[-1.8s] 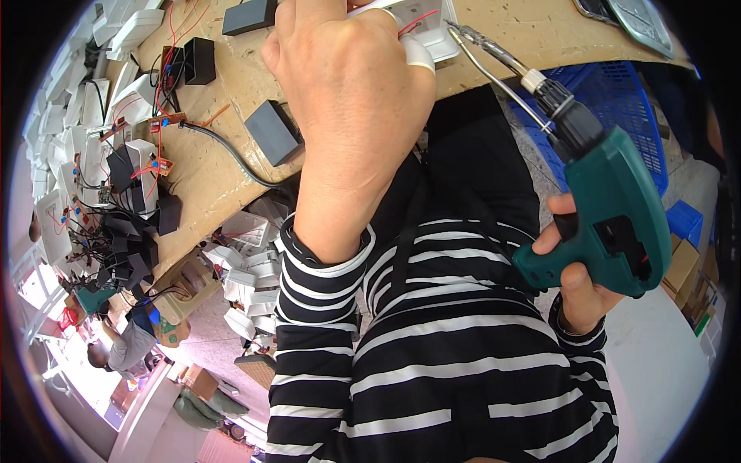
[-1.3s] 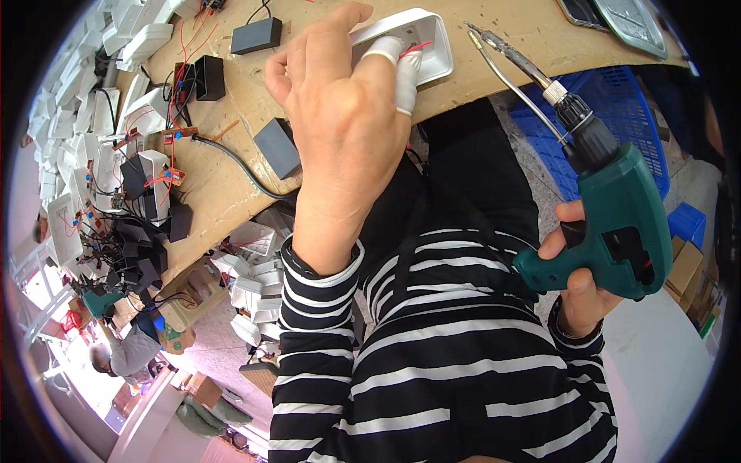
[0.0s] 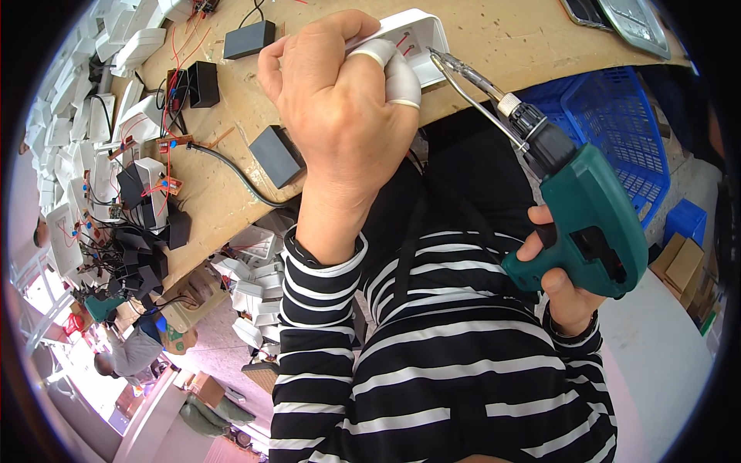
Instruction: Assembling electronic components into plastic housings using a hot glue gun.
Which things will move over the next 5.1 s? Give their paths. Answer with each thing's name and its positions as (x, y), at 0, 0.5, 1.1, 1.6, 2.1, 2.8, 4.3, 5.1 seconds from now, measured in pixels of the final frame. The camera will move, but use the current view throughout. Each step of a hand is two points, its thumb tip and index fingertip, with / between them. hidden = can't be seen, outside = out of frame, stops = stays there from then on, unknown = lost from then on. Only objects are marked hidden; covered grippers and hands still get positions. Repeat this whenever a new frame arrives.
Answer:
green soldering gun: (585, 214) (579, 190) (576, 183) (575, 184) (579, 192) (574, 186) (607, 215) (576, 192)
right hand: (550, 287)/(564, 194) (540, 261)/(558, 171) (536, 246)/(550, 177) (530, 252)/(548, 185) (533, 262)/(556, 179) (526, 252)/(542, 196) (559, 283)/(582, 193) (527, 260)/(552, 171)

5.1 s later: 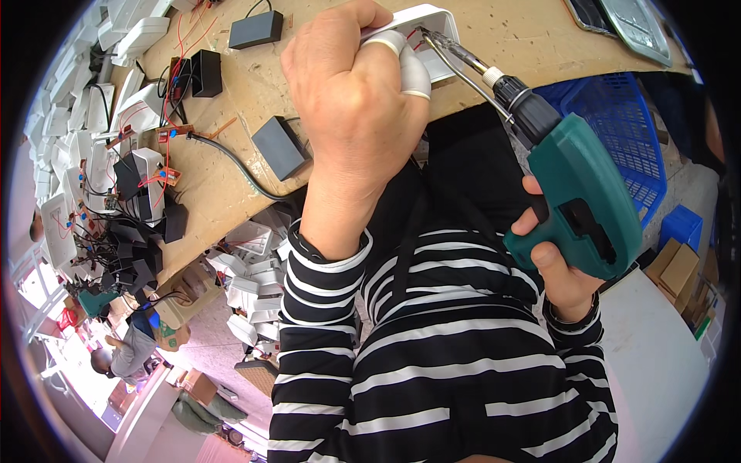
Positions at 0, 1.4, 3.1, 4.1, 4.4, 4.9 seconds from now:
green soldering gun: (579, 191) (583, 200) (633, 191) (628, 148) (639, 145) (640, 132)
white plastic housing: (415, 43) (413, 42) (403, 44) (60, 277) hidden hidden
left hand: (395, 50)/(401, 35) (398, 53)/(401, 37) (420, 65)/(385, 3) (68, 281)/(63, 277) (69, 291)/(72, 292) (113, 70)/(116, 64)
right hand: (530, 258)/(555, 170) (534, 263)/(567, 179) (608, 250)/(619, 167) (610, 183)/(601, 130) (622, 185)/(611, 122) (634, 179)/(624, 109)

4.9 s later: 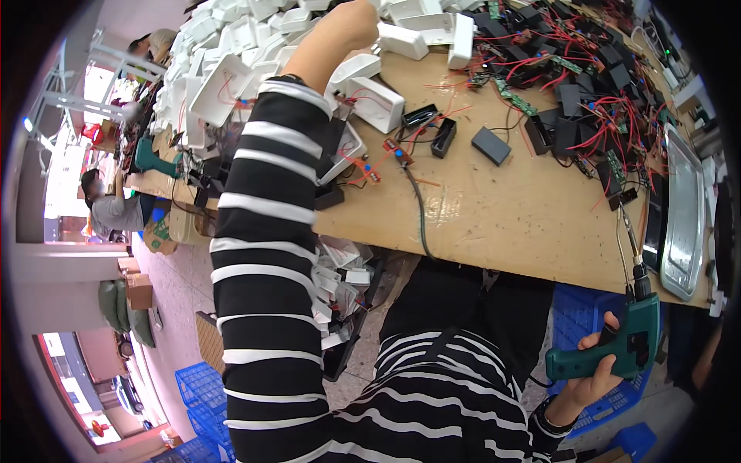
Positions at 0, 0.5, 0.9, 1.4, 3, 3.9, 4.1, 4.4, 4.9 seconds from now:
green soldering gun: (631, 336) (630, 331) (631, 338) (630, 349) (579, 242) (598, 334) (587, 336) (582, 334) (581, 325)
white plastic housing: (426, 28) (421, 30) (501, 199) (503, 208) (503, 208) (533, 199) (534, 199) stops
red wire leads: hidden hidden hidden hidden (514, 243) (525, 212) (528, 207) (531, 201) (534, 197)
left hand: (366, 33)/(367, 30) (388, 29)/(393, 24) (480, 195)/(479, 189) (489, 164)/(518, 149) (508, 234)/(519, 226) (518, 211)/(521, 203) unknown
right hand: (613, 358)/(630, 321) (613, 352)/(627, 315) (612, 363)/(629, 325) (610, 374)/(628, 336) (587, 266)/(576, 219) (573, 364)/(586, 313) (559, 365)/(578, 322) (551, 362)/(571, 319) (551, 351)/(575, 309)

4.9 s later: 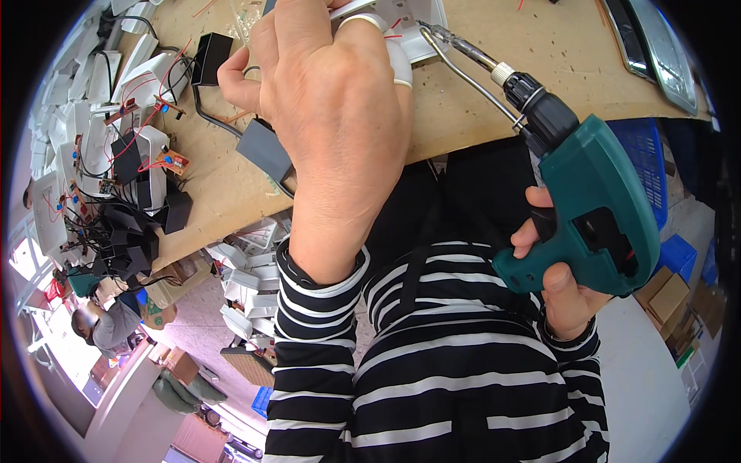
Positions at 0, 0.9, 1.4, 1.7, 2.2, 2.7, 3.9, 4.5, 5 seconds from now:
green soldering gun: (593, 203) (582, 185) (579, 177) (577, 180) (579, 186) (576, 182) (607, 219) (622, 223) (633, 171)
left hand: (404, 59)/(399, 49) (412, 51)/(408, 40) (417, 50)/(413, 39) (417, 46)/(410, 37) (420, 43)/(410, 31) (422, 40)/(411, 28) (426, 38)/(414, 23) (377, 55)/(375, 33) (355, 73)/(351, 63)
right hand: (557, 272)/(569, 172) (540, 255)/(556, 165) (536, 253)/(549, 176) (530, 258)/(547, 184) (535, 264)/(564, 165) (532, 258)/(559, 161) (560, 295)/(583, 181) (581, 296)/(601, 188) (641, 248)/(595, 128)

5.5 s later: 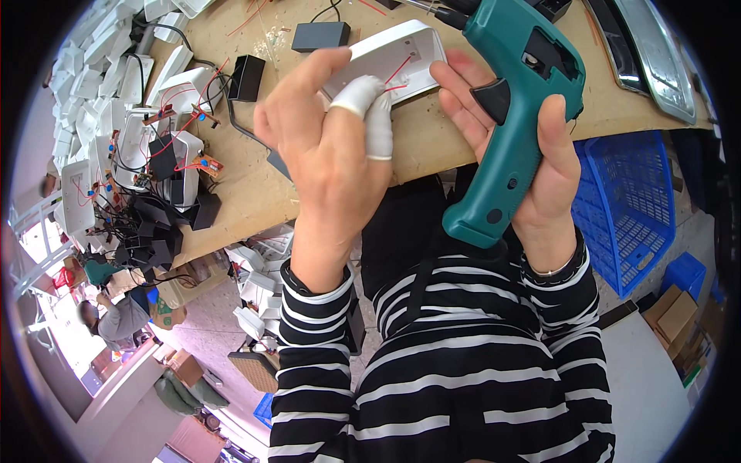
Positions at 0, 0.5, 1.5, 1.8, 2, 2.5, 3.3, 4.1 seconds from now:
green soldering gun: (519, 75) (515, 80) (506, 88) (508, 88) (533, 99) (606, 228) (572, 222) (558, 191)
white plastic housing: (388, 65) (387, 64) (386, 63) (390, 63) (396, 58) (405, 54) (404, 54) (399, 57)
red wire leads: (396, 79) (408, 78) (408, 71) (408, 65) (407, 56) (407, 49) (407, 50) (402, 52)
left hand: (381, 101)/(369, 89) (396, 110)/(394, 87) (381, 99)/(383, 76) (393, 75)/(386, 66) (396, 72)/(397, 58) (393, 68)/(391, 51) (400, 60)/(392, 60) (421, 43)/(407, 42)

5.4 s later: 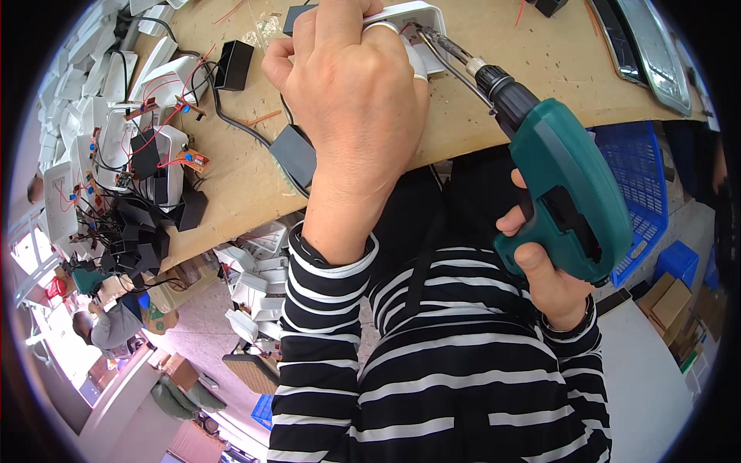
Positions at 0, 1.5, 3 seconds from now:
green soldering gun: (565, 185) (593, 221) (630, 206)
white plastic housing: (402, 36) (406, 38) (117, 109)
small black box with cable: (293, 155) (293, 155) (221, 162)
left hand: (401, 39)/(391, 38) (399, 40)/(392, 41) (149, 129)/(107, 109)
right hand: (514, 258)/(540, 168) (526, 299)/(550, 196) (610, 251)/(614, 168)

